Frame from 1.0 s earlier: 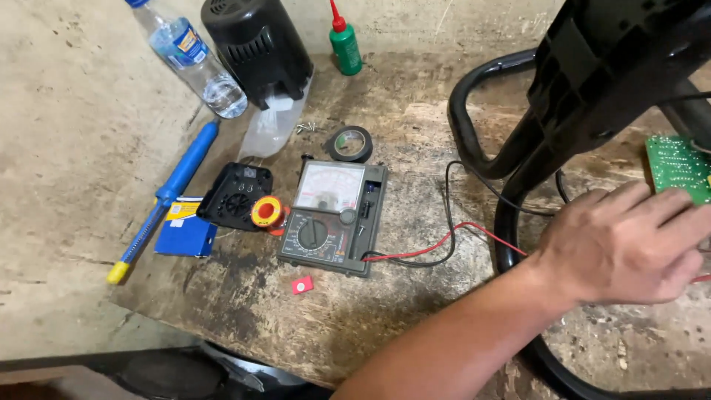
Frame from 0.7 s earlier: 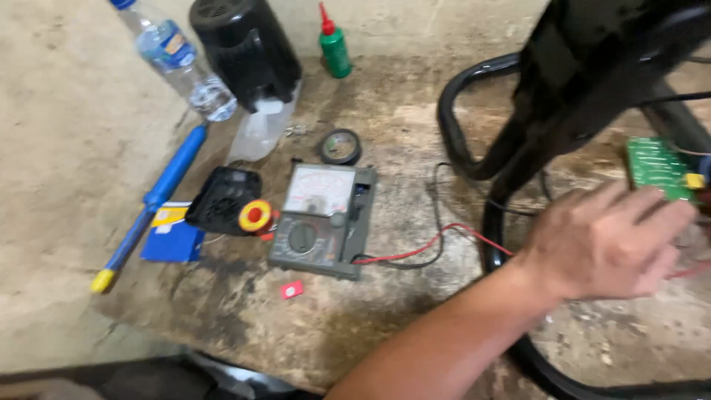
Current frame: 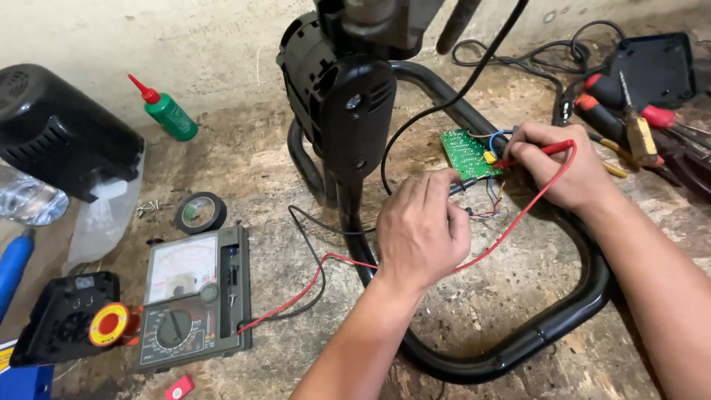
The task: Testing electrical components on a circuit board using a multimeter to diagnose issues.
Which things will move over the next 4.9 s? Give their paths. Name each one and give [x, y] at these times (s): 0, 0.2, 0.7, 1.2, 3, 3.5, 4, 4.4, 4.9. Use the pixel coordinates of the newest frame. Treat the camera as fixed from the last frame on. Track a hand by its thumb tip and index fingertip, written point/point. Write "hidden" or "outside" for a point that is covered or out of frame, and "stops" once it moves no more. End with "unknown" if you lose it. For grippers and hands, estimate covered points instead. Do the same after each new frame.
black multimeter probe: [462, 186] [463, 186] [464, 187] [481, 189] hidden hidden hidden hidden hidden
small black wired connector: [468, 211] [468, 211] [468, 211] hidden [426, 194] [428, 196] stops
left hand: [449, 198]/[455, 176] [450, 197]/[454, 177] [449, 199]/[454, 176] [463, 204]/[473, 186] [407, 201]/[410, 193] [423, 203]/[420, 196] [421, 217]/[429, 224] [419, 217]/[414, 195] [418, 216]/[413, 192]

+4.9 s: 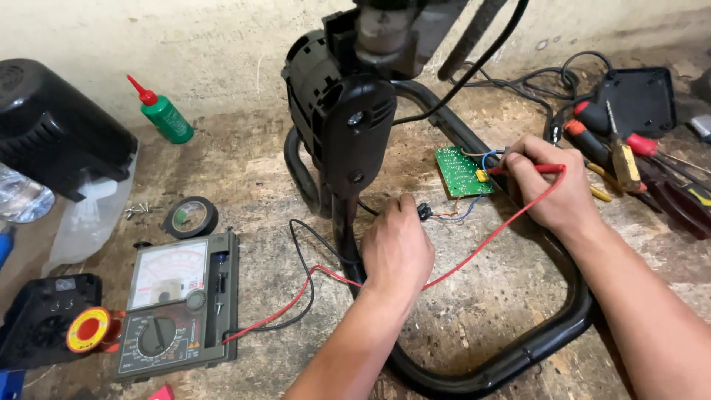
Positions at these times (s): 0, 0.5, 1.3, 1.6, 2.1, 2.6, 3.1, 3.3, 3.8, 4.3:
red multimeter probe: [535, 169] [530, 172] [523, 175] [519, 175] [523, 177] stops
left hand: [408, 227]/[405, 204] [407, 235]/[409, 206] [412, 239]/[410, 218] [410, 237]/[409, 214] [411, 240]/[408, 215] [404, 237]/[401, 201] [396, 226]/[403, 203] [399, 226]/[403, 202] [399, 231]/[404, 204] [401, 231]/[407, 198]
right hand: [512, 156]/[506, 174] [499, 165]/[512, 184] [497, 169]/[505, 188] [493, 170]/[500, 189] [495, 167]/[488, 186] [493, 169]/[485, 184] [493, 172]/[492, 188] [499, 170]/[495, 186] [495, 171]/[489, 185] [494, 172]/[488, 186]

